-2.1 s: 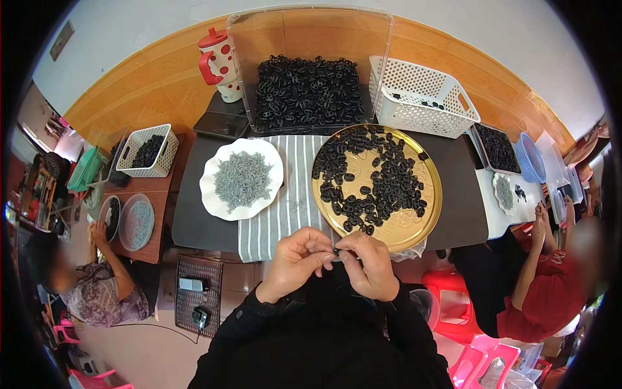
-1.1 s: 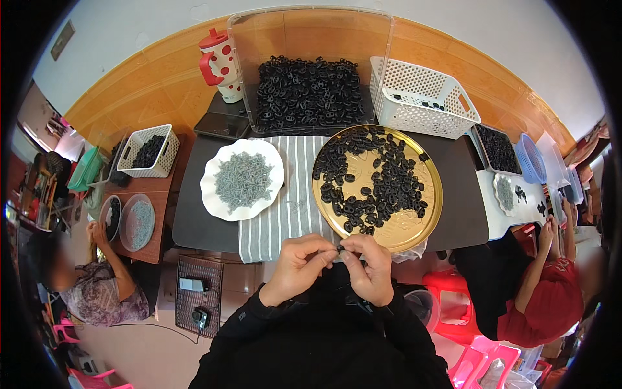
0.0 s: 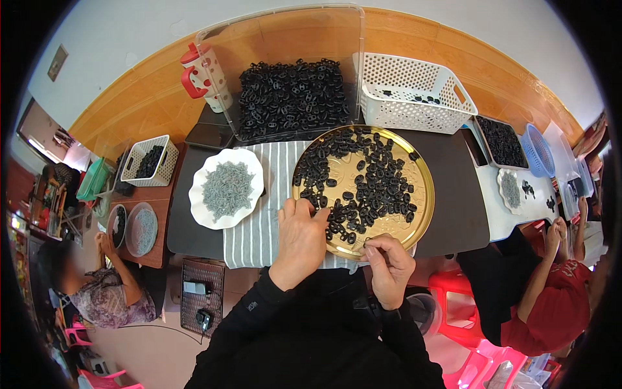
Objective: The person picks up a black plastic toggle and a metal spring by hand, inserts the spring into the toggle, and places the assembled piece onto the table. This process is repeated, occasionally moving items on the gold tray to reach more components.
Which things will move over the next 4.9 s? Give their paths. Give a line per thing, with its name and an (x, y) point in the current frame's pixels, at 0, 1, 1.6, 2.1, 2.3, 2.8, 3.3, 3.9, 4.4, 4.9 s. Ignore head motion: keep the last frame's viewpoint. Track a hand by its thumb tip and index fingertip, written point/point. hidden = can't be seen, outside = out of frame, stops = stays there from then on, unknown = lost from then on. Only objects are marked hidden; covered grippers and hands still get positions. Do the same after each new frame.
black plastic toggle plunger: (340, 252) (351, 245) (316, 238) (315, 243) (320, 243) (320, 237) (321, 245) (316, 249) stops
black oval toggle shell: hidden (311, 219) (309, 235) (302, 229) (300, 231) (306, 242) (301, 241) (303, 241) (305, 240) (308, 244)
left hand: (323, 224)/(326, 210) (303, 216)/(310, 207) (300, 237)/(310, 227) (292, 233)/(299, 222) (292, 233)/(299, 222) (302, 242)/(307, 232) (297, 244)/(304, 229) (292, 243)/(297, 233) (294, 242)/(298, 232) (298, 245)/(302, 236)
right hand: (369, 247)/(368, 243) (355, 250)/(357, 238) (318, 244)/(319, 231) (316, 250)/(318, 237) (321, 249)/(323, 236) (322, 242)/(325, 231) (322, 250)/(325, 240) (321, 255)/(320, 244) stops

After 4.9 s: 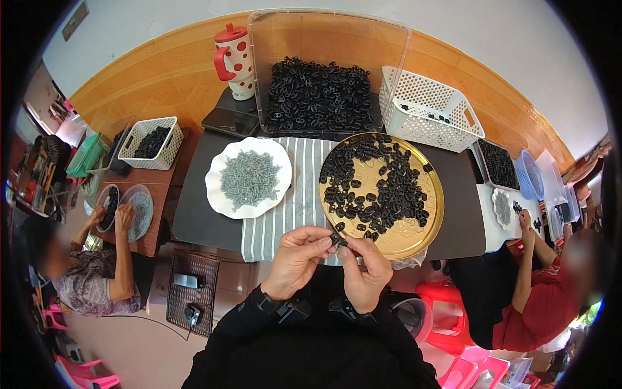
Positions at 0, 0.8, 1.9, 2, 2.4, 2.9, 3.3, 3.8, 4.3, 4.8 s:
black plastic toggle plunger: (342, 243) (341, 246) (345, 246) (344, 246) (343, 249) (344, 250) (345, 252) (345, 255) (345, 258) (343, 265)
black oval toggle shell: (335, 239) (337, 242) (342, 241) (341, 241) (341, 246) (341, 247) (342, 249) (345, 251) (345, 255) (343, 262)
left hand: (325, 240)/(329, 232) (326, 243)/(330, 234) (331, 246)/(336, 233) (332, 245)/(336, 233) (331, 246)/(337, 237) (332, 248)/(339, 238) (333, 250)/(339, 240) (338, 262)/(345, 245) (338, 265)/(344, 248) (337, 270)/(342, 255)
right hand: (344, 248)/(347, 236) (342, 251)/(346, 237) (345, 251)/(350, 239) (344, 251)/(350, 239) (339, 255)/(347, 244) (341, 256)/(350, 248) (342, 257)/(350, 244) (342, 262)/(347, 242) (342, 265)/(348, 246) (343, 268)/(348, 254)

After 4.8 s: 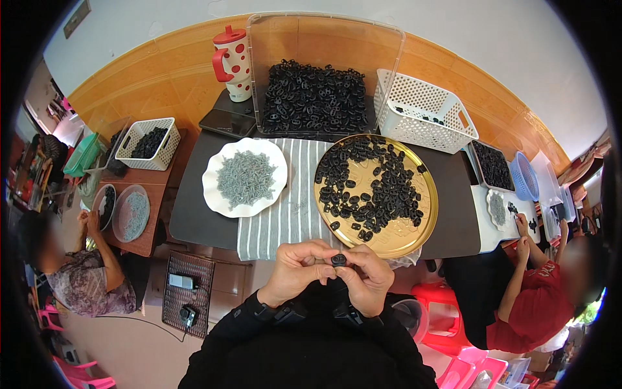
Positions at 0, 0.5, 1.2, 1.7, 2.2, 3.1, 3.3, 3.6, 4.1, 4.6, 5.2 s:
black oval toggle shell: hidden hidden hidden hidden hidden hidden hidden (332, 222) (282, 229) (286, 230) (310, 228)
left hand: (332, 268)/(337, 253) (334, 269)/(340, 256) (329, 258)/(335, 250) (329, 272)/(335, 267) (320, 259)/(327, 250) (310, 251)/(316, 243) (311, 251)/(318, 243) (313, 245)/(318, 235) (280, 232)/(286, 230) (285, 235)/(289, 218) (312, 232)/(313, 222)
right hand: (338, 266)/(343, 252) (337, 266)/(343, 253) (337, 263)/(343, 246) (335, 274)/(337, 266) (434, 147)/(435, 140) (363, 206)/(361, 198) (366, 204)/(369, 199) (338, 228)/(338, 224) (320, 225)/(316, 218) (314, 221)/(314, 216) (340, 242)/(343, 240)

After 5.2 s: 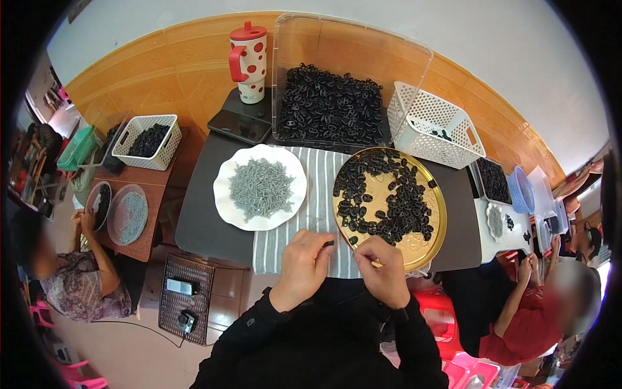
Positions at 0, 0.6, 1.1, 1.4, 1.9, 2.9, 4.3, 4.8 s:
black oval toggle shell: (328, 243) (318, 240) (310, 238) (311, 238) (310, 238) (307, 237) stops
left hand: (330, 247)/(332, 237) (322, 247)/(329, 238) (310, 241)/(313, 229) (309, 243)/(314, 230) (306, 246)/(313, 234) (315, 250)/(319, 245) (338, 260)/(342, 260) (340, 263)/(342, 255)
right hand: (357, 257)/(360, 255) (371, 259)/(372, 256) (319, 261)/(319, 251) (334, 251)/(334, 240) (350, 232)/(347, 226) (346, 228)/(346, 223) (350, 267)/(351, 260) (356, 264)/(353, 258)

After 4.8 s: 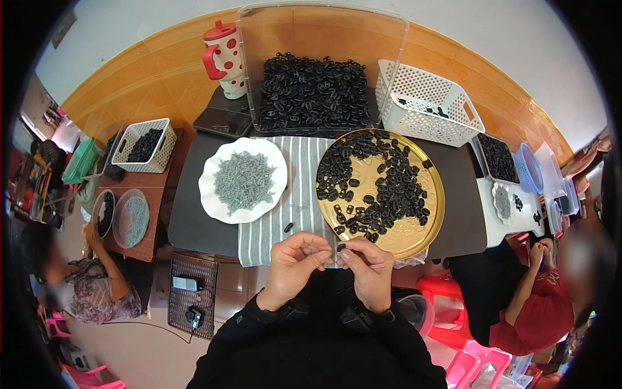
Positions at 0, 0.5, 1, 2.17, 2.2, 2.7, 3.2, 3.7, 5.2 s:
black oval toggle shell: (289, 228) (289, 228) (289, 228) (289, 228) (289, 228) (289, 228) (289, 228) (289, 228) (310, 243)
black plastic toggle plunger: (341, 248) (338, 250) (334, 253) (335, 257) (334, 258) (336, 258) (333, 259) (336, 263) (332, 256)
left hand: (326, 252)/(327, 244) (326, 254)/(328, 245) (326, 256)/(328, 247) (328, 264)/(333, 257) (329, 265)/(333, 260) (331, 268)/(335, 260) (328, 259)/(333, 258) (326, 258)/(330, 262) (309, 246)/(313, 236)
right hand: (343, 253)/(339, 246) (342, 253)/(340, 248) (341, 255)/(340, 249) (344, 259)/(341, 253) (343, 261)/(340, 255) (342, 262)/(340, 253) (337, 266)/(335, 250) (337, 267)/(337, 253) (333, 261)/(336, 248)

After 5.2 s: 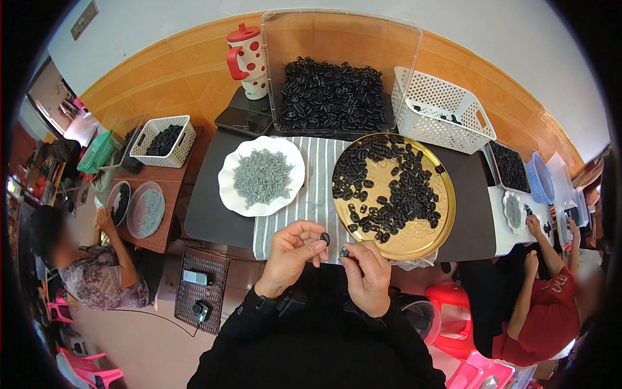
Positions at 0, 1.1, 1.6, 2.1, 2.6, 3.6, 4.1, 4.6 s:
black oval toggle shell: (325, 238) (336, 251) (337, 250) (337, 251) (336, 253) (343, 256) (341, 257) (342, 264)
black plastic toggle plunger: (345, 252) (341, 256) (342, 255) (340, 256) (340, 257) (345, 259) (344, 259) (344, 267)
left hand: (323, 241)/(327, 232) (329, 254)/(337, 242) (330, 254)/(338, 242) (329, 253)/(337, 242) (329, 256)/(337, 244) (333, 259)/(341, 251) (332, 257)/(338, 248) (337, 271)/(342, 254)
right hand: (345, 257)/(349, 244) (343, 259)/(347, 246) (342, 259)/(347, 246) (342, 260)/(345, 247) (341, 262)/(343, 247) (337, 264)/(347, 251) (342, 263)/(346, 250) (343, 269)/(349, 258)

